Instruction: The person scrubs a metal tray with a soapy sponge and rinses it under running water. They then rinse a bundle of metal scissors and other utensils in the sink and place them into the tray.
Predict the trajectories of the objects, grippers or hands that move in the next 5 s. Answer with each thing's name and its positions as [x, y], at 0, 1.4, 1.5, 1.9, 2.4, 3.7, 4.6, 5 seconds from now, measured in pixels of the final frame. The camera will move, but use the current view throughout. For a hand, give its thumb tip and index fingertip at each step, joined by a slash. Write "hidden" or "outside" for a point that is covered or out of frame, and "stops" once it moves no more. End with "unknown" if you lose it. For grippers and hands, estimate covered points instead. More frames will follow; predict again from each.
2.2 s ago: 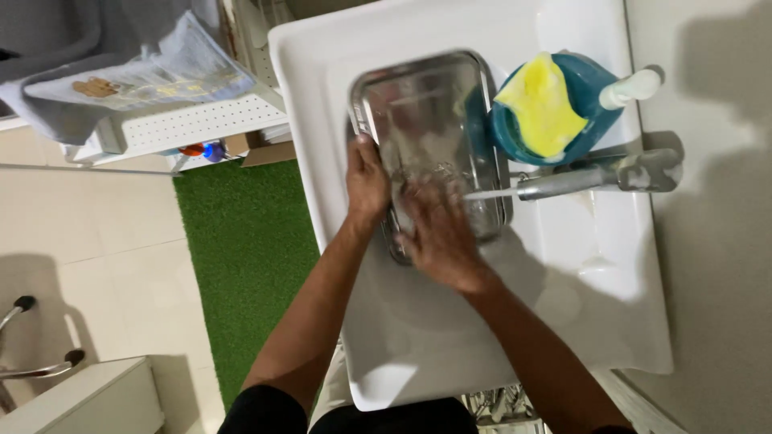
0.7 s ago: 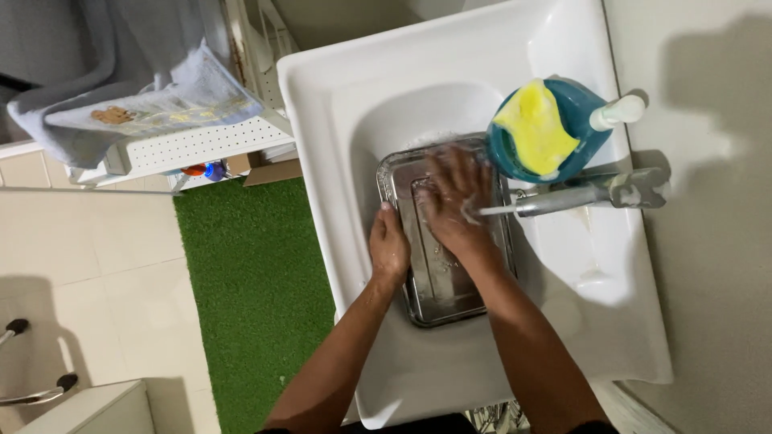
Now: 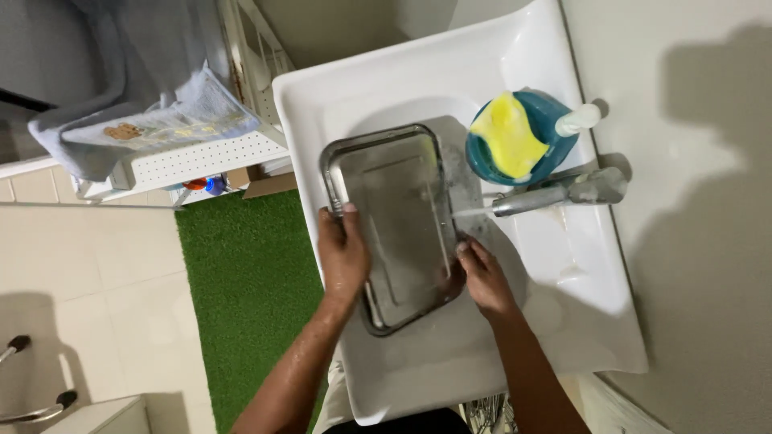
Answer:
rectangular metal tray: [391, 227] [411, 231] [418, 234] [418, 229] [423, 230] [432, 259] [415, 212] [410, 201]
left hand: [352, 210]/[351, 222] [331, 199]/[380, 187] [345, 196]/[383, 192] [360, 204]/[368, 203] [367, 206]/[390, 201] [373, 212]/[388, 217] [369, 207]/[349, 173] [462, 244]/[457, 204]
right hand: [462, 246]/[451, 249] [475, 256]/[488, 230] [484, 254]/[489, 229] [476, 251]/[485, 222] [401, 195]/[421, 160] [412, 187]/[423, 154] [471, 221]/[470, 212] [469, 214]/[473, 198]

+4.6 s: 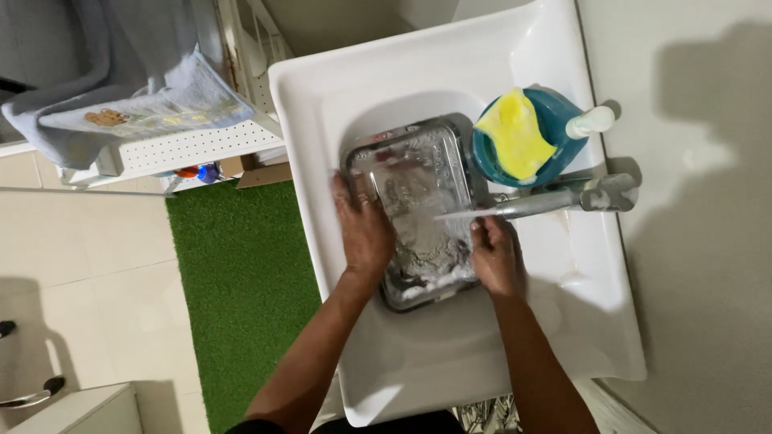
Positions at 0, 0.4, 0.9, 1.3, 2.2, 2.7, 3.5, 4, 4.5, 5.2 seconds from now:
rectangular metal tray: [416, 212] [412, 200] [417, 207] [422, 238] [414, 194] [420, 191] [389, 197] [420, 241] [414, 201] [392, 173]
left hand: [369, 206]/[350, 170] [464, 246]/[460, 205] [466, 244]/[469, 204] [381, 225]/[346, 192] [375, 203]/[377, 206] [381, 208]/[364, 196] [381, 247]/[339, 197] [371, 239]/[348, 204] [363, 225]/[359, 217] [353, 215]/[345, 203]
right hand: [473, 223]/[472, 213] [472, 216]/[476, 199] [479, 219]/[481, 205] [484, 234]/[488, 215] [490, 222]/[483, 218] [496, 222]/[488, 225] [455, 211]/[450, 200] [483, 257]/[474, 256] [485, 241]/[482, 228] [471, 200]/[470, 188]

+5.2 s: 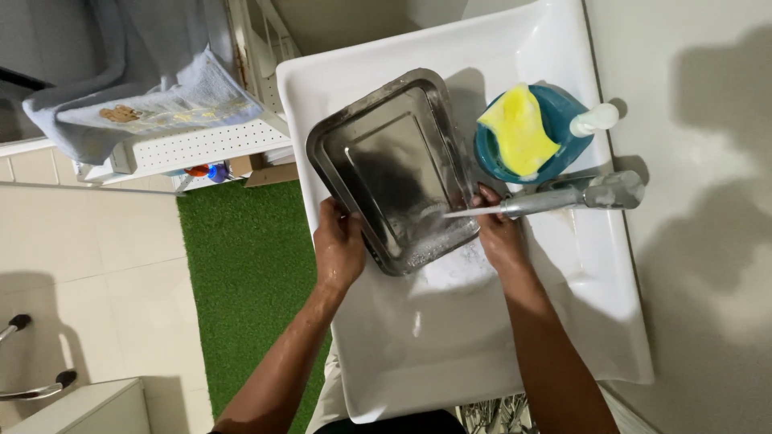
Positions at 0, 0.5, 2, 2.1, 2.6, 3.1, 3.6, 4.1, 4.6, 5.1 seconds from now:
rectangular metal tray: [396, 174] [405, 165] [428, 252] [427, 253] [409, 254] [411, 261] [401, 266] [383, 265] [377, 268] [372, 274]
left hand: [355, 215]/[347, 203] [354, 200]/[350, 190] [371, 258]/[353, 227] [374, 258]/[352, 224] [379, 271]/[350, 234] [372, 272]/[351, 233] [357, 269]/[343, 232] [347, 279]/[325, 238] [342, 279]/[323, 236] [335, 288]/[316, 241]
right hand: [475, 202]/[474, 189] [504, 199]/[499, 190] [503, 281]/[498, 269] [501, 279]/[497, 268] [477, 265]/[474, 259] [468, 191]/[465, 201] [554, 239]/[543, 225] [483, 187]/[482, 196] [581, 207]/[562, 203] [680, 188]/[650, 180]

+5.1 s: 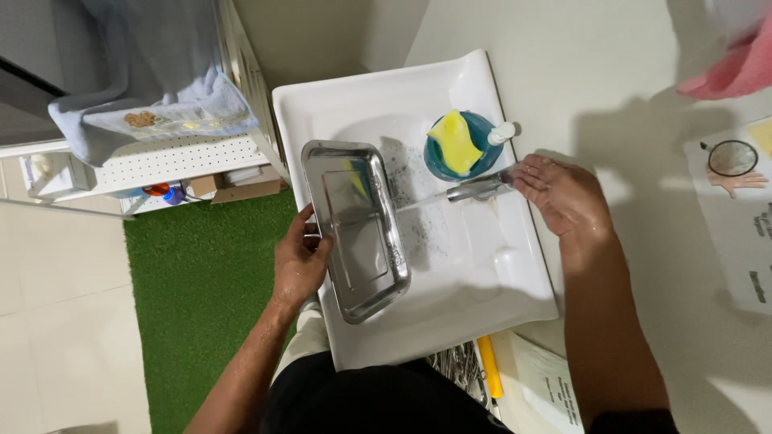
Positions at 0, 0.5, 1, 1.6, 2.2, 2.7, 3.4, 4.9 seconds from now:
rectangular metal tray: [356, 228] [363, 227] [363, 225] [380, 215] [414, 203] [427, 175] [488, 270] [529, 284]
chrome faucet lever: [511, 176] [522, 173] [516, 174] [528, 176] stops
left hand: [329, 237]/[314, 205] [332, 236]/[314, 205] [329, 234]/[312, 207] [329, 232]/[317, 205] [419, 195]/[387, 153] [405, 233]/[380, 193] [439, 295]/[435, 293] [472, 295]/[459, 298]
right hand: [544, 160]/[531, 159] [496, 185]/[502, 157] [475, 200]/[505, 159] [441, 227]/[456, 200] [454, 239]/[455, 224] [475, 242]/[488, 223] [537, 283]/[547, 257] [544, 299]/[562, 288]

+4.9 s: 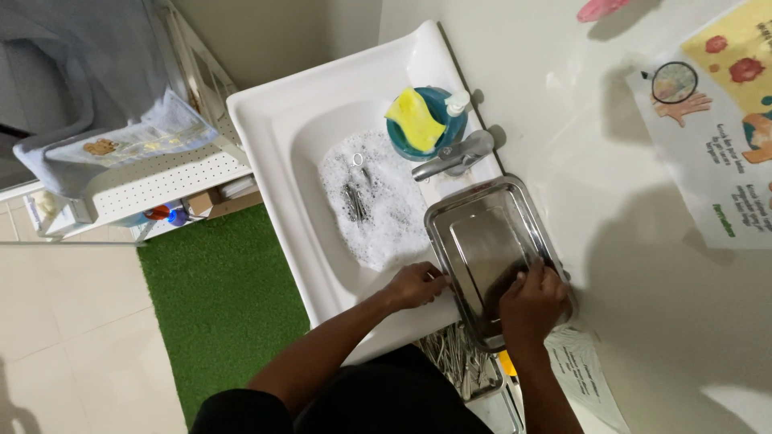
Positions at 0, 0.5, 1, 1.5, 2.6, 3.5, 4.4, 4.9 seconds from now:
rectangular metal tray: [497, 260] [564, 294] stops
chrome faucet lever: [472, 148] [472, 148] [460, 152] [530, 222] stops
bundle of metal scissors and utensils: [355, 200] [355, 200] [343, 205] [355, 203] [432, 284] [438, 276] [446, 273] [438, 288]
left hand: [448, 278]/[439, 284] [367, 241]/[359, 237] [343, 231]/[338, 222] [343, 188]/[362, 194] [424, 278]/[442, 256] [419, 290]/[437, 271] [416, 276]/[443, 260] [414, 296]/[427, 281]
right hand: [519, 274]/[537, 259] [405, 210]/[403, 200] [442, 176]/[444, 158] [405, 201]/[389, 194] [470, 301]/[463, 288] [433, 285]/[447, 277] [428, 298]/[456, 285] [447, 285]/[448, 286]

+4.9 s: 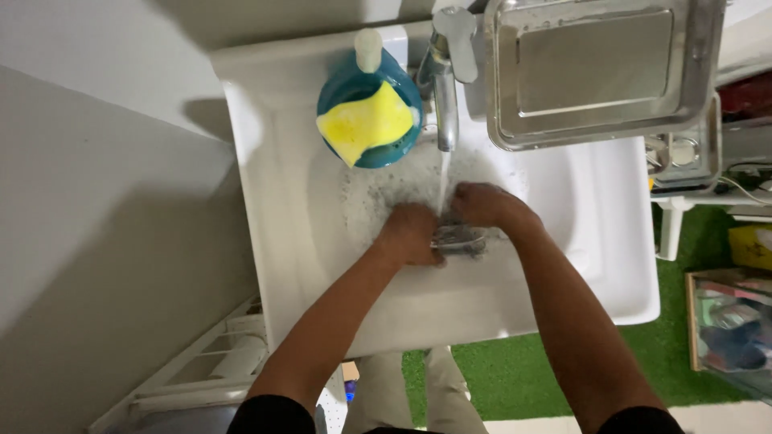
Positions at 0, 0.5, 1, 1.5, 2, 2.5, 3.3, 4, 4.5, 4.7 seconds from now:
bundle of metal scissors and utensils: [454, 239] [445, 234] [451, 242] [452, 250] [434, 229] [435, 231] [432, 227] [433, 240] [430, 239] [431, 233]
left hand: [441, 263]/[431, 232] [448, 265]/[429, 209] [457, 265]/[443, 234] [454, 272]/[436, 250] [449, 244]/[435, 205] [427, 236]/[429, 199] [408, 223]/[423, 195] [409, 255]/[415, 229] [418, 265]/[426, 203] [418, 255]/[416, 206]
right hand: [449, 211]/[450, 207] [456, 221]/[450, 213] [452, 211]/[453, 202] [448, 197]/[452, 189] [439, 177]/[430, 181] [439, 231]/[436, 201] [445, 241]/[447, 199] [455, 255]/[457, 234] [437, 250]/[432, 199] [438, 254]/[445, 188]

